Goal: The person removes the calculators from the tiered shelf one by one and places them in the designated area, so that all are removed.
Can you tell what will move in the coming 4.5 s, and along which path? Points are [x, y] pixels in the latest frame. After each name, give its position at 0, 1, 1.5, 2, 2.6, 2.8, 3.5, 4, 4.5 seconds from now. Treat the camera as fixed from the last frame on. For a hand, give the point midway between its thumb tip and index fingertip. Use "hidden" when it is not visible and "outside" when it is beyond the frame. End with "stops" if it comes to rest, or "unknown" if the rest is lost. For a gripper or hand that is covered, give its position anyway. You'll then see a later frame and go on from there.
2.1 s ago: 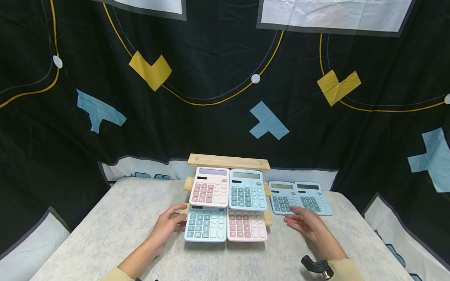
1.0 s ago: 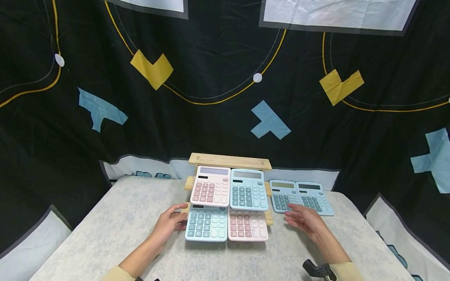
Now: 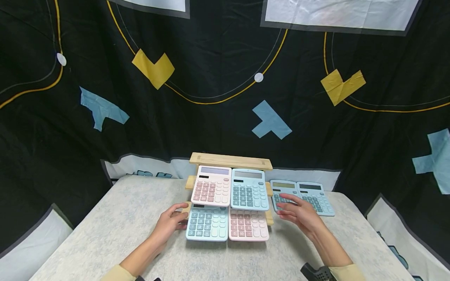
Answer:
light blue calculator: [249, 189] [249, 189] [249, 189] [250, 189] [250, 190] [250, 190] [258, 192] [269, 191] [280, 193]
right hand: [275, 198] [262, 197] [259, 199] [258, 199] [259, 199] [260, 200] [268, 200] [280, 200] [291, 202]

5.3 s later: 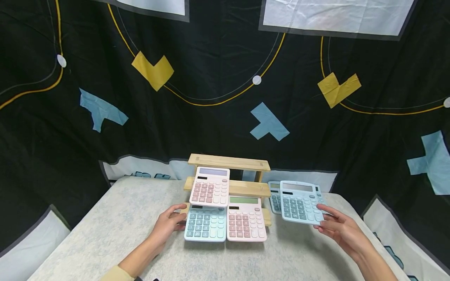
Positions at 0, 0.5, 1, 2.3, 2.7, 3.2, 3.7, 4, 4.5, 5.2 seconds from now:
light blue calculator: [301, 202] [314, 210] [324, 218] [331, 228] [330, 226] stops
right hand: [311, 211] [324, 217] [335, 226] [341, 238] [339, 236] [343, 233] [342, 235] [340, 235] [340, 234] [348, 228]

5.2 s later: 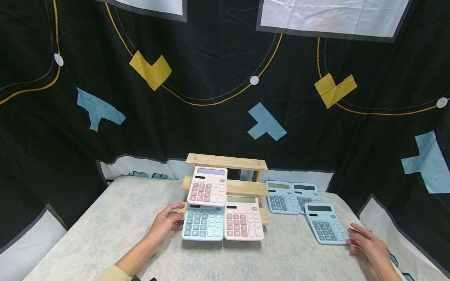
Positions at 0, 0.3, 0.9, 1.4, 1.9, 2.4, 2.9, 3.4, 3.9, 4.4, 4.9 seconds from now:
right hand: [344, 227] [335, 222] [319, 216] [308, 213] [298, 209] [287, 206] [274, 203] [260, 201] [250, 198] [240, 196] [229, 195]

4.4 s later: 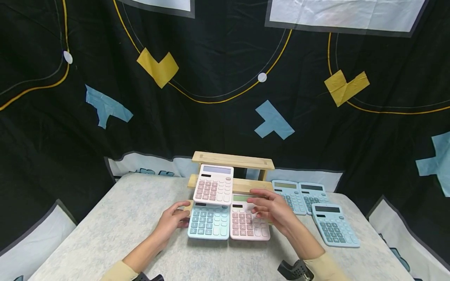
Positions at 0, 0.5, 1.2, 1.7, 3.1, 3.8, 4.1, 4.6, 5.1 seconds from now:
pink calculator: [214, 184] [214, 184] [214, 184] [214, 184] [214, 186] [223, 188] [230, 187] [241, 190] [256, 192]
right hand: [246, 195] [235, 194] [228, 193] [223, 195] [224, 198] [233, 200] [240, 200] [252, 201] [267, 203]

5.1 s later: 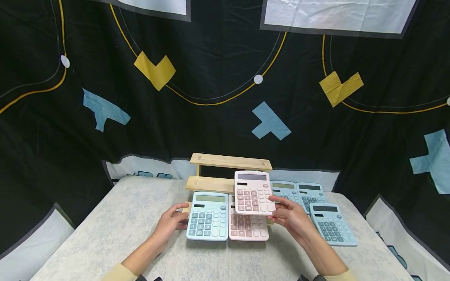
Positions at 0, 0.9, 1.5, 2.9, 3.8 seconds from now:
pink calculator: [254, 193] [278, 201] [289, 206] [298, 226] [300, 223]
right hand: [265, 204] [289, 212] [299, 218] [310, 236] [310, 235]

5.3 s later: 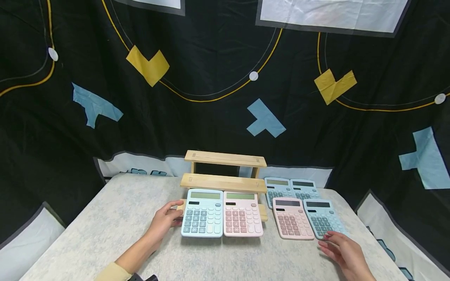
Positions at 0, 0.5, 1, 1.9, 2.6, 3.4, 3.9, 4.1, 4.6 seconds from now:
right hand: [323, 234] [336, 228] [338, 229] [337, 228] [326, 221] [307, 219] [296, 219] [291, 218] [279, 216]

